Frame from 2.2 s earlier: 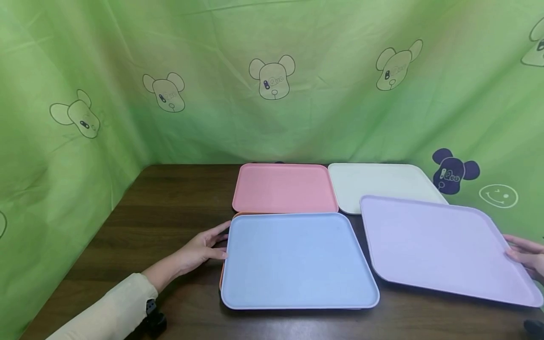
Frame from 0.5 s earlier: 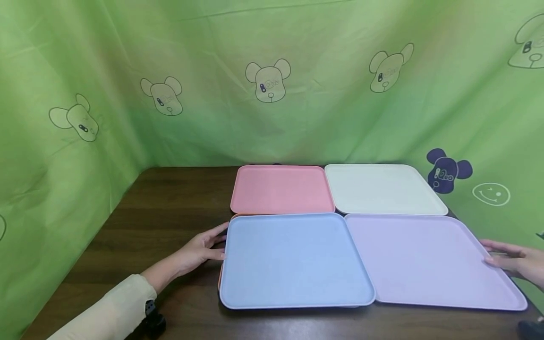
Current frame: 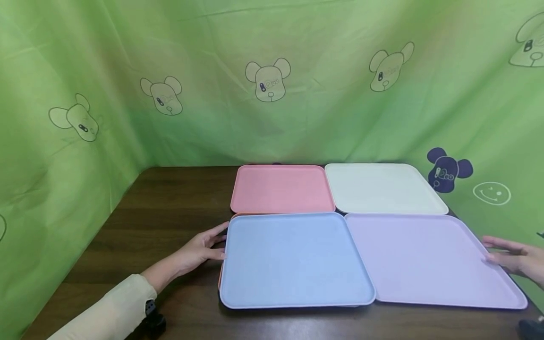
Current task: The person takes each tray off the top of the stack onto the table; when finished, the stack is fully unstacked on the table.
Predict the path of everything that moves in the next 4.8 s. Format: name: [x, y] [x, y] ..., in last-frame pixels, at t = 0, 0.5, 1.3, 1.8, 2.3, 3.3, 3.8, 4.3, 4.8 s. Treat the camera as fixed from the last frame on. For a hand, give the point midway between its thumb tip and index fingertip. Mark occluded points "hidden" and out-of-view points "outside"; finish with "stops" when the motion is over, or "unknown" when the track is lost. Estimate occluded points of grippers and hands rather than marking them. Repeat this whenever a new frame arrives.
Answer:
light blue tray: [293, 259] [293, 259] [293, 259] [293, 259] [291, 260] [285, 258] stops

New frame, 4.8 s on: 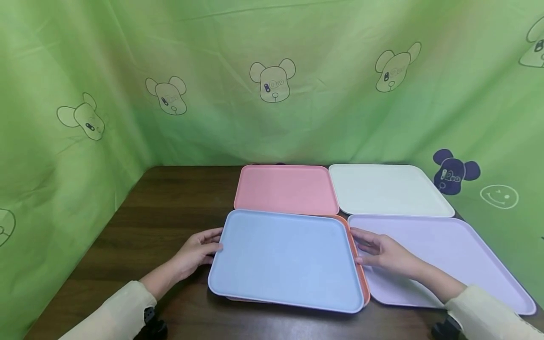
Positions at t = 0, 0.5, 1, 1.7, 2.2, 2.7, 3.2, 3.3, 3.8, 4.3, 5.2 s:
light blue tray: [286, 258] [283, 255] [272, 245] [236, 214] [209, 204] [187, 197] [175, 201] [175, 201] [176, 204] [178, 203] [182, 203]
left hand: [238, 236] [237, 234] [226, 227] [193, 207] [168, 200] [148, 196] [136, 198] [136, 198] [140, 199] [144, 199] [153, 209]

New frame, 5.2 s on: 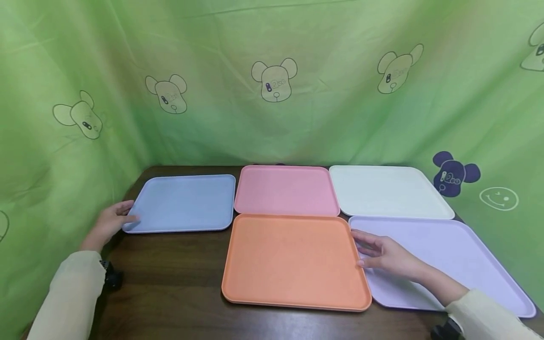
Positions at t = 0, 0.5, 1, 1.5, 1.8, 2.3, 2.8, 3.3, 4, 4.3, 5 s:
light blue tray: [181, 203] [180, 203] [181, 203] [184, 199] [186, 196] [189, 191] stops
left hand: [152, 209] [154, 217] [152, 218] [153, 215] [154, 213] [157, 208] [160, 204] [158, 203] [183, 201] [211, 210] [246, 234]

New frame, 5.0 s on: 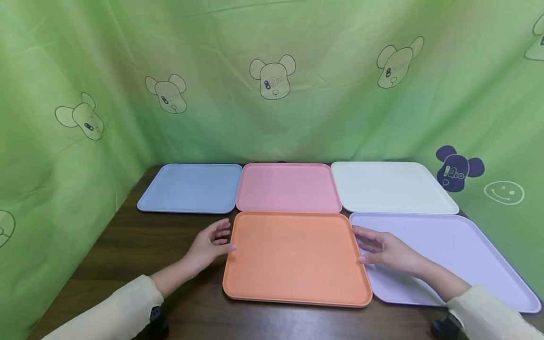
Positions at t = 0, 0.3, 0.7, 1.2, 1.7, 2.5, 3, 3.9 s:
orange tray: [296, 257] [296, 257] [295, 257] [294, 257] [293, 255] [279, 251] [269, 251] [240, 249]
left hand: [246, 232] [251, 237] [250, 240] [249, 238] [247, 233] [234, 230] [225, 229] [198, 228]

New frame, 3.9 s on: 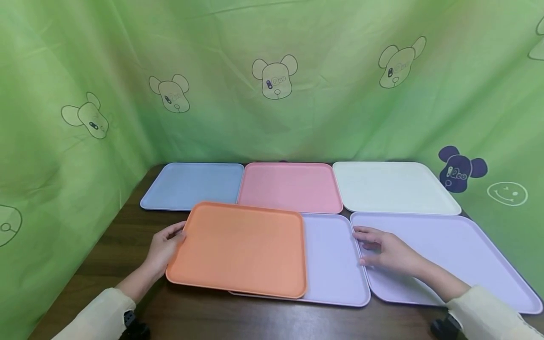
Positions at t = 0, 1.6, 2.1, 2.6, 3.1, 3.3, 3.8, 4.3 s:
orange tray: [241, 247] hidden hidden [168, 249] stops

